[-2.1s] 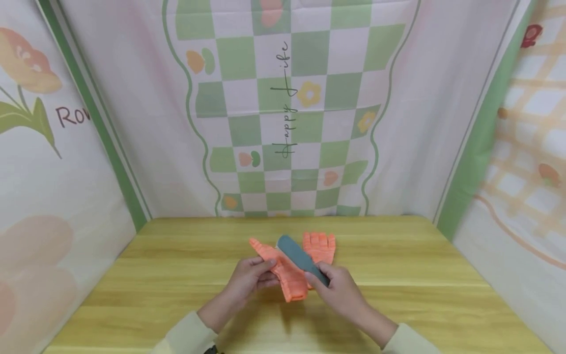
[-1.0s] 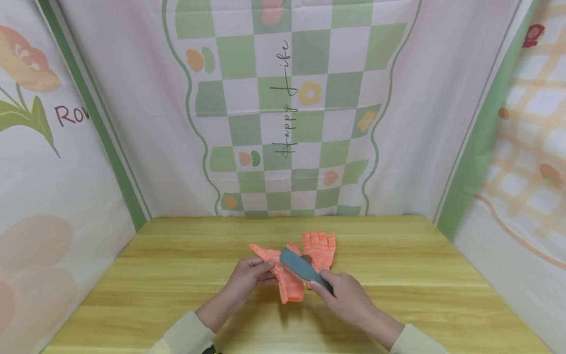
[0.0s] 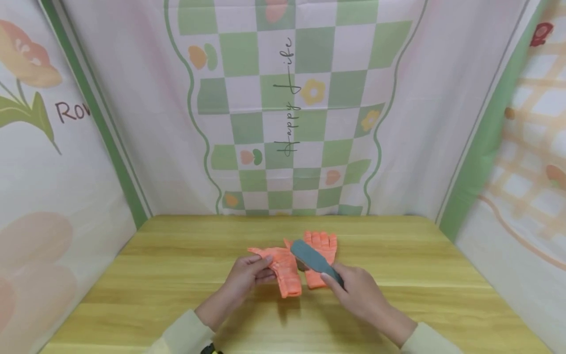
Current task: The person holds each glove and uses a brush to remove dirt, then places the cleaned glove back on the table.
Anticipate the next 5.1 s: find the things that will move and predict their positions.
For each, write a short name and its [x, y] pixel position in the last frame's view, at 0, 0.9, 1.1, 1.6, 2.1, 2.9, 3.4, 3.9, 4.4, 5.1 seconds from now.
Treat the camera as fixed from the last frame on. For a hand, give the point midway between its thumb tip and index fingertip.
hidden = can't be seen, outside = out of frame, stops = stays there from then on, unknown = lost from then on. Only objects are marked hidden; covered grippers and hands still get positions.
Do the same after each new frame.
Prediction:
blue-gray cleaning brush: [317, 263] [306, 270] [308, 272] [319, 279] [317, 260] [301, 264] [303, 269] [314, 277] [318, 260] [303, 265]
right hand: [338, 279] [329, 288] [330, 289] [339, 292] [341, 279] [323, 281] [325, 287] [336, 291] [342, 279] [325, 283]

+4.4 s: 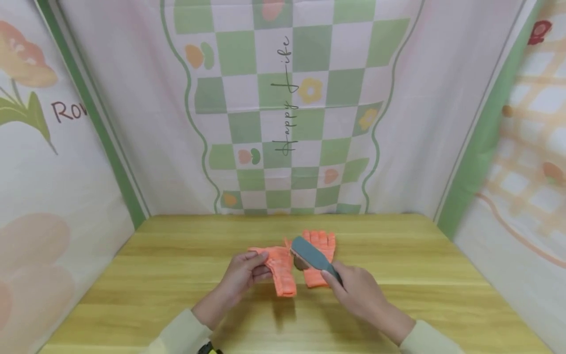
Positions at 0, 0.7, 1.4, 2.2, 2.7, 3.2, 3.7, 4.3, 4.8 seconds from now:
blue-gray cleaning brush: [317, 259] [302, 264] [310, 276] [310, 255] [304, 267] [307, 275] [323, 261] [302, 263] [305, 272]
right hand: [340, 278] [323, 282] [333, 291] [331, 274] [324, 285] [329, 293] [344, 279] [325, 282] [327, 289]

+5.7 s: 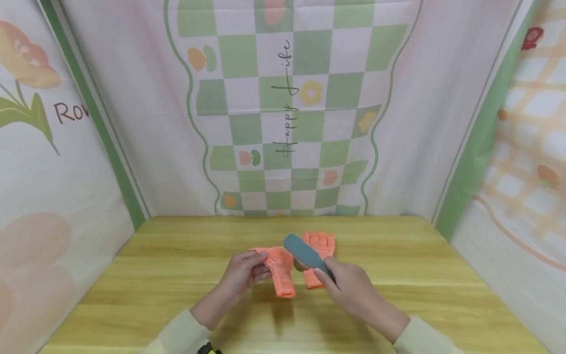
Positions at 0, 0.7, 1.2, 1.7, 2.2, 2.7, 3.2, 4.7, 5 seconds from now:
orange knit glove: [279, 267] [278, 269] [274, 263] [272, 257] [274, 256] [273, 263] [271, 264] [263, 250] [262, 251]
blue-gray cleaning brush: [309, 256] [300, 267] [303, 269] [304, 271] [315, 268] [318, 264] [324, 263] [337, 264] [338, 265]
left hand: [279, 257] [277, 257] [280, 252] [276, 249] [275, 245] [274, 251] [275, 251] [268, 237] [267, 240]
right hand: [332, 275] [322, 284] [324, 287] [326, 289] [335, 283] [338, 281] [347, 281] [361, 284] [360, 284]

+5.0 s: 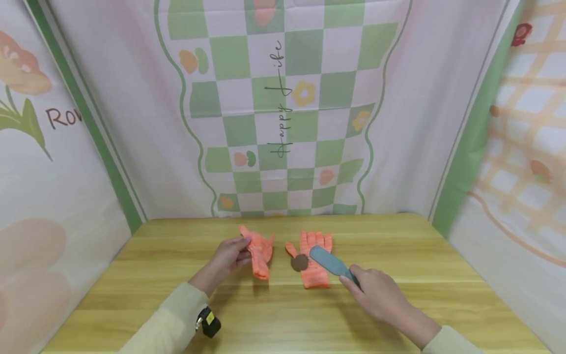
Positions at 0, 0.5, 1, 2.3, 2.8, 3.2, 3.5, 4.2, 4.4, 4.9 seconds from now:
orange knit glove: [259, 252] [256, 257] [254, 259] [251, 260] [248, 256] stops
left hand: [264, 240] [260, 246] [251, 252] [244, 261] [239, 260] [248, 255] [259, 252] [290, 250] [297, 253] [302, 253]

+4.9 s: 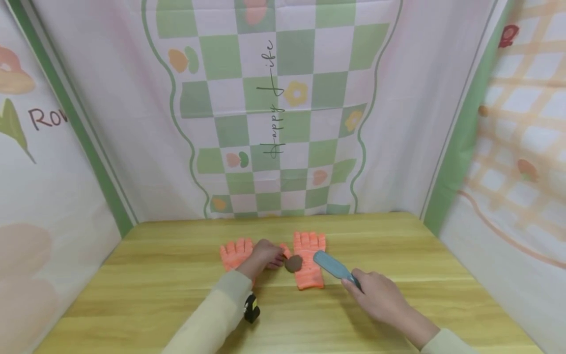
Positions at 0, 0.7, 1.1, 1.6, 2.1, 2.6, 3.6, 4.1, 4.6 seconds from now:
orange knit glove with brown dirt patch: [308, 260] [308, 260] [309, 259] [306, 260] [303, 260] [300, 260] [295, 258] [291, 257] [289, 259]
blue-gray cleaning brush: [336, 267] [338, 268] [338, 268] [338, 269] [337, 269] [334, 267] [327, 265] [318, 267] [309, 269]

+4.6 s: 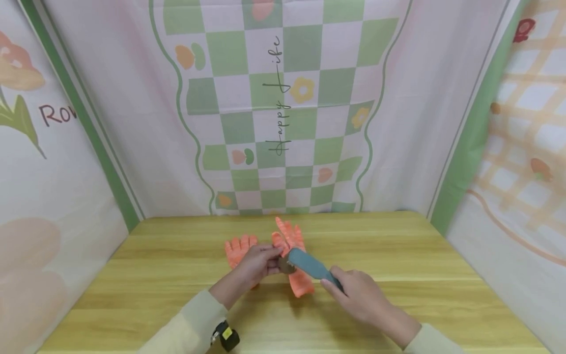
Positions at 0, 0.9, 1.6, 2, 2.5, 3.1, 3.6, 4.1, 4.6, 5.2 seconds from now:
orange knit glove with brown dirt patch: [294, 256] [287, 255] [286, 259] [287, 259] [290, 259] [288, 259] stops

